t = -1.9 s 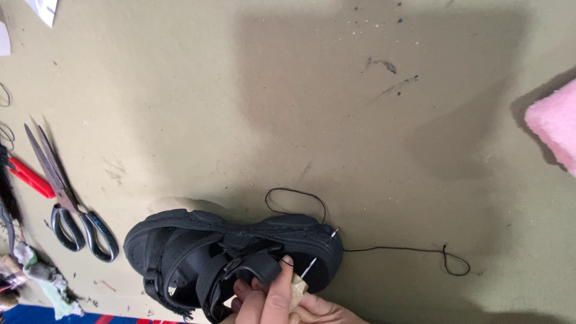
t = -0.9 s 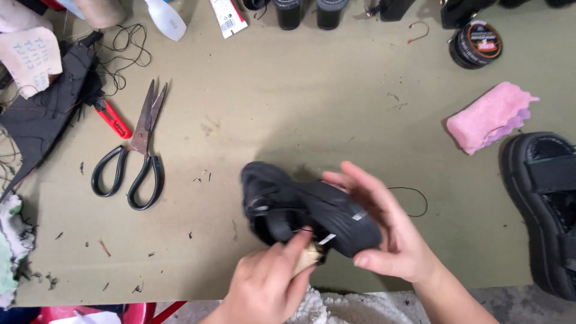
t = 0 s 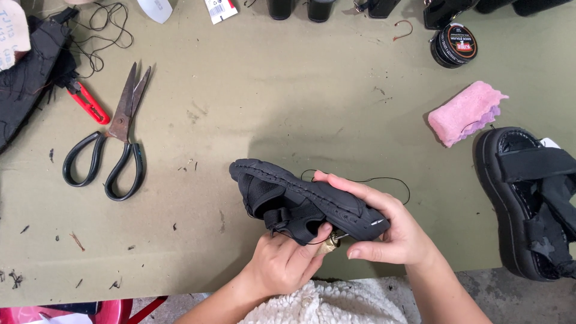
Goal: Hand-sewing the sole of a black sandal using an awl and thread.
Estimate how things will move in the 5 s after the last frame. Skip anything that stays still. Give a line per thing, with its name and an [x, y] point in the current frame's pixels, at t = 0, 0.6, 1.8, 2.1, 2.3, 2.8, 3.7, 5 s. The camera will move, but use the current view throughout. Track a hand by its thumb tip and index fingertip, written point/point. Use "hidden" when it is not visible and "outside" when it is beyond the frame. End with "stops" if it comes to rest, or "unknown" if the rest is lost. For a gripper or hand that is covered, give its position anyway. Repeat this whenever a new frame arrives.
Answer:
black strappy sandal: [308, 202] [305, 189] [288, 147] [273, 144] [264, 143] [262, 141] [283, 145] [284, 146]
wooden-handled awl: [328, 245] [329, 232] [318, 184] [285, 183] [273, 181] [273, 179] [307, 188] [311, 187]
black sewing thread: [394, 180] [394, 180] [363, 178] [344, 179] [319, 120] [366, 105] [403, 136] [400, 135]
left hand: [322, 247]/[326, 227] [320, 236]/[326, 218] [316, 186]/[318, 176] [287, 193]/[283, 171] [280, 191]/[267, 162] [279, 189]/[273, 167] [303, 191]/[309, 179] [309, 191]/[313, 172]
right hand: [350, 252]/[330, 178] [347, 232]/[332, 170] [349, 135]/[335, 134] [322, 127]/[317, 128] [314, 100]/[304, 104] [385, 106]/[392, 117] [464, 112]/[459, 114] [454, 130]/[455, 127]

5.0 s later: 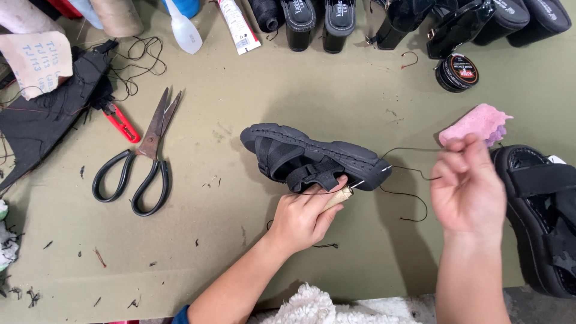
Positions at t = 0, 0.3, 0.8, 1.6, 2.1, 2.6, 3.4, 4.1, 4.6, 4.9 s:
black strappy sandal: [313, 159] [314, 159] [314, 159] [314, 158] [312, 146] [313, 127] [315, 133] [312, 131] [309, 127] [306, 124]
wooden-handled awl: [339, 197] [341, 196] [340, 196] [337, 197] [337, 178] [352, 144] [357, 148] [355, 148] [351, 140] [348, 139]
black sewing thread: [419, 150] [401, 159] [393, 168] [392, 164] [387, 134] [382, 92] [379, 111] [375, 113] [369, 104] [364, 103]
left hand: [337, 202]/[342, 183] [339, 202]/[343, 181] [339, 203]/[343, 183] [341, 208]/[343, 183] [335, 187]/[344, 165] [353, 149]/[357, 134] [361, 150]/[361, 148] [351, 151]/[356, 164] [347, 143]/[352, 157] [348, 146]/[350, 158]
right hand: [473, 143]/[473, 140] [421, 170]/[426, 161] [399, 175]/[401, 170] [399, 168]/[400, 163] [398, 142]/[394, 138] [370, 123]/[387, 97] [369, 134]/[385, 105] [362, 134]/[375, 104] [355, 124]/[367, 96] [354, 125]/[367, 99]

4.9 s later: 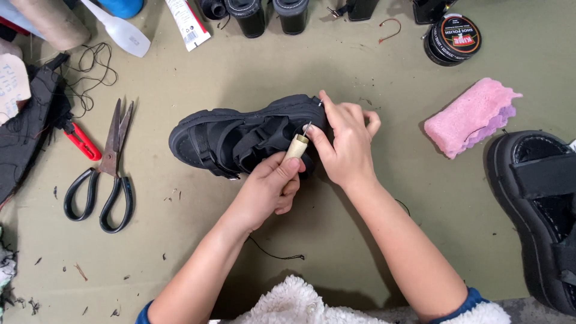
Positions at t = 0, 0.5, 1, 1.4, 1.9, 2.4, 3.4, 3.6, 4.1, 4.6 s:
black sewing thread: [320, 100] [317, 101] [320, 103] [322, 104] [321, 104] [330, 104] [335, 114] [338, 107] [334, 107] [332, 119]
right hand: [309, 128]/[323, 94] [323, 130]/[330, 102] [327, 111]/[333, 93] [330, 110]/[327, 106] [327, 111]/[324, 107] [330, 101]/[329, 106] [344, 109]/[333, 106] [358, 109]/[337, 102] [346, 103]/[333, 101] [326, 103]/[331, 104]

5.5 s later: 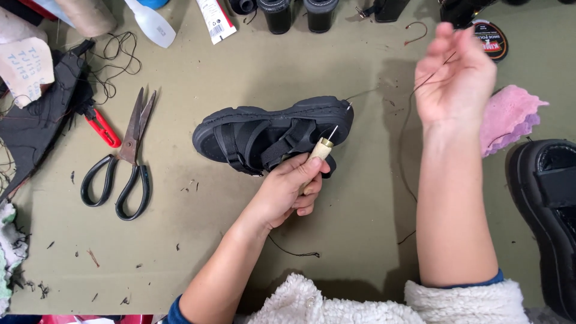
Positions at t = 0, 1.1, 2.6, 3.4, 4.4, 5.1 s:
black strappy sandal: [271, 135] [268, 135] [272, 128] [269, 126] [269, 127] [289, 119]
wooden-handled awl: [320, 151] [317, 152] [316, 153] [315, 159] [310, 163] [332, 136]
black sewing thread: [409, 95] [360, 102] [403, 154] stops
left hand: [319, 159]/[325, 174] [315, 159]/[322, 173] [311, 157]/[319, 170] [308, 165]/[316, 179] [302, 167]/[315, 184] [335, 154]/[328, 160]
right hand: [466, 27]/[459, 36] [366, 93]/[368, 69] [325, 141]/[344, 97] [315, 135]/[346, 120] [306, 137]/[340, 103] [342, 102]/[365, 86]

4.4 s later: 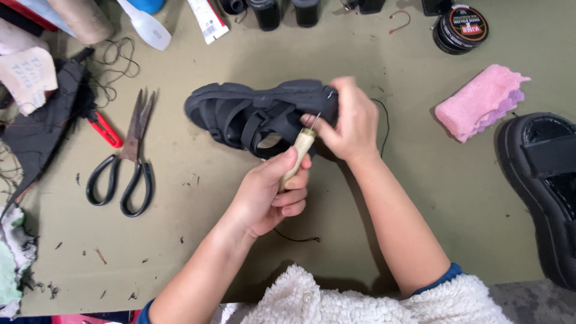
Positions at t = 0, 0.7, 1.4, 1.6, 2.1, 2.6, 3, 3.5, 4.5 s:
black strappy sandal: [263, 115] [282, 106] [270, 112] [268, 114] [265, 115] [262, 117] [265, 115] [265, 110] [260, 118]
wooden-handled awl: [302, 144] [323, 120] [313, 128] [312, 132] [311, 135] [305, 139] [307, 138] [306, 125] [303, 143]
left hand: [295, 147]/[308, 163] [327, 135]/[321, 143] [309, 135]/[322, 148] [303, 135]/[320, 149] [309, 147]/[317, 156] [313, 155]/[298, 157] [298, 141]/[314, 154] [297, 123]/[309, 141] [309, 159]/[294, 159]
right hand: [299, 122]/[329, 88] [331, 87]/[352, 70] [314, 96]/[339, 79] [312, 97]/[337, 81] [313, 100]/[336, 83] [311, 98]/[331, 82] [310, 97]/[334, 85] [318, 101]/[333, 85] [312, 106]/[330, 92]

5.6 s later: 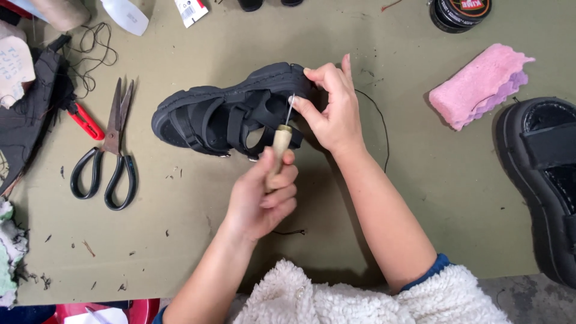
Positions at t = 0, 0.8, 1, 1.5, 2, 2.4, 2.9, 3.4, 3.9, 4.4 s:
black strappy sandal: [233, 112] [234, 110] [235, 111] [233, 113] [232, 116] [232, 117] [231, 114] [227, 120] [250, 127] [255, 111]
wooden-handled awl: [281, 143] [268, 165] [264, 164] [260, 163] [263, 166] [264, 164] [262, 182] [238, 114] [218, 57] [241, 43]
black sewing thread: [384, 126] [384, 126] [384, 126] [277, 161] [273, 160] [275, 159] [267, 212] [145, 185] [316, 146] [331, 139]
left hand: [271, 148]/[287, 162] [272, 179]/[273, 197] [268, 176]/[274, 190] [262, 175]/[257, 198] [263, 178]/[272, 190] [264, 177]/[274, 188] [255, 200]/[271, 200] [3, 253]/[10, 259] [229, 77]/[214, 85] [246, 59]/[235, 64]
right hand: [295, 97]/[308, 83] [296, 99]/[308, 77] [294, 101]/[309, 77] [291, 104]/[307, 79] [290, 101]/[306, 78] [292, 101]/[306, 78] [293, 99]/[307, 78] [285, 109]/[303, 85] [313, 133]/[319, 124] [322, 120]/[317, 116]

